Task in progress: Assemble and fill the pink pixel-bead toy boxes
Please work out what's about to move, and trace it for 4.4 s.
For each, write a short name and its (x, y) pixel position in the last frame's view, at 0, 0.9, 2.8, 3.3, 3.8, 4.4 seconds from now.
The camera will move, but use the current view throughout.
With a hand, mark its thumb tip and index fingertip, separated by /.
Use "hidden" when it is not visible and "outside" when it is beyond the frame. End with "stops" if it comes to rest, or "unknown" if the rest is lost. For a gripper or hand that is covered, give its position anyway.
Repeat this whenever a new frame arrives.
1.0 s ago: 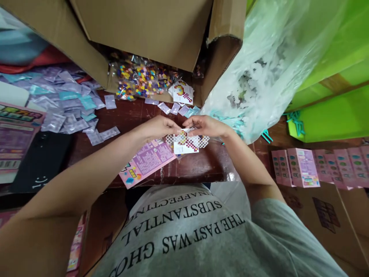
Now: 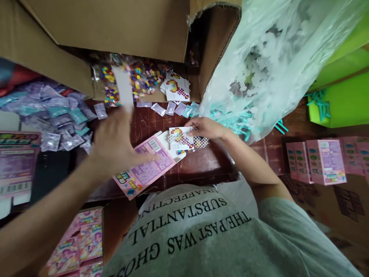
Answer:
pink toy box: (147, 165) (158, 160) (155, 147) (156, 149) (157, 151) (163, 148)
pixel pattern card: (181, 138) (177, 146) hidden hidden hidden hidden
pixel pattern card: (123, 86) hidden (144, 115) stops
white plastic pegboard: (199, 142) (184, 156) hidden hidden hidden hidden
teal plastic tool: hidden hidden (190, 115) (186, 113) (149, 134) (158, 127)
small lilac sachet: (144, 104) (145, 133) hidden hidden hidden hidden
left hand: (156, 155)/(131, 106) (166, 174)/(133, 136) (174, 161)/(125, 146) unknown
right hand: (187, 136)/(184, 130) (149, 123)/(149, 124) (199, 113)/(198, 104) (188, 118)/(190, 113) (157, 137)/(146, 125) (165, 134)/(158, 133)

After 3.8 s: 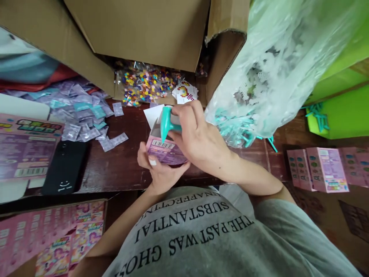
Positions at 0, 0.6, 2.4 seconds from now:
pink toy box: (165, 146) (173, 143) (200, 160)
left hand: (190, 159)/(148, 147) (191, 157)/(158, 146) (185, 147)/(182, 146)
right hand: (173, 127)/(165, 117) (178, 127)/(171, 126) (209, 154)/(208, 150)

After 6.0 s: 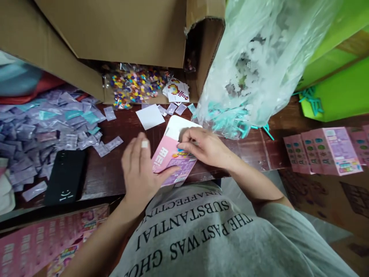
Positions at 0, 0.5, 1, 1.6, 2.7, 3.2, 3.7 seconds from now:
pink toy box: (175, 154) (177, 153) (179, 157) (178, 158) (143, 157) (143, 157) (149, 152)
pixel pattern card: (150, 117) (150, 117) (150, 117) (150, 117) (154, 98) (153, 106) (237, 75)
bag of colorful beads: hidden hidden hidden hidden (125, 85) (154, 124) hidden
left hand: (175, 163)/(155, 141) (168, 153)/(158, 133) (161, 139)/(159, 131) (167, 148)/(163, 137) (131, 94)/(118, 86) (152, 121)/(142, 102) (142, 165)/(159, 143)
right hand: (174, 147)/(185, 148) (186, 142)/(191, 115) (192, 136)/(186, 126) (186, 141)/(181, 134) (145, 91)/(149, 91) (152, 112)/(153, 111) (239, 73)/(241, 73)

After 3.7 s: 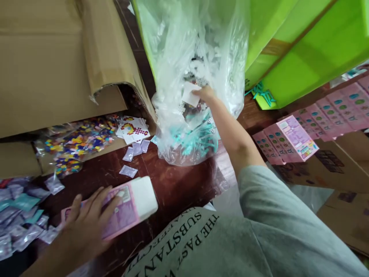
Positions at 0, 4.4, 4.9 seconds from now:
pink toy box: (120, 209) hidden (169, 185)
teal plastic tool: hidden (236, 134) (193, 176)
right hand: (193, 92)/(195, 90) (237, 138)/(238, 136) (222, 171)/(218, 165)

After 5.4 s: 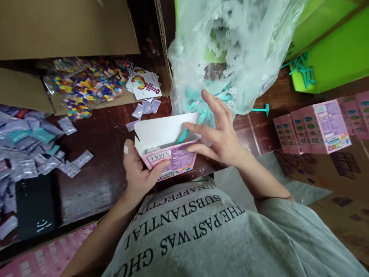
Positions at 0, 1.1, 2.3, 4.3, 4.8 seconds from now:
pink toy box: (170, 152) (182, 161) (177, 162) outside hidden
left hand: (168, 161)/(129, 140) (161, 154)/(164, 148) (158, 152)/(151, 134) unknown
right hand: (187, 153)/(185, 130) (187, 137)/(189, 139) (192, 150)/(186, 136) outside unknown

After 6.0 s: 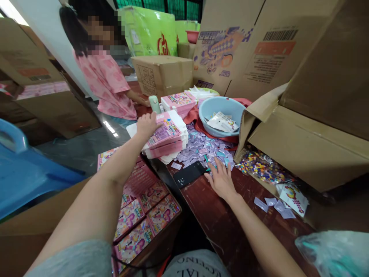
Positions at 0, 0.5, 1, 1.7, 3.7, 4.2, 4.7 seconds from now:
pink toy box: (160, 129) (222, 202) (242, 252) outside (251, 229) stops
left hand: (162, 121)/(153, 113) (207, 188)/(211, 175) (236, 247)/(226, 192) (252, 248)/(244, 239) (284, 205)/(286, 206) (282, 211)/(281, 206) (288, 186)/(283, 185)
right hand: (207, 174)/(207, 166) (226, 185)/(232, 171) (261, 239)/(272, 209) (277, 274)/(272, 269) (364, 269)/outside (362, 276)/outside (295, 214)/(286, 206)

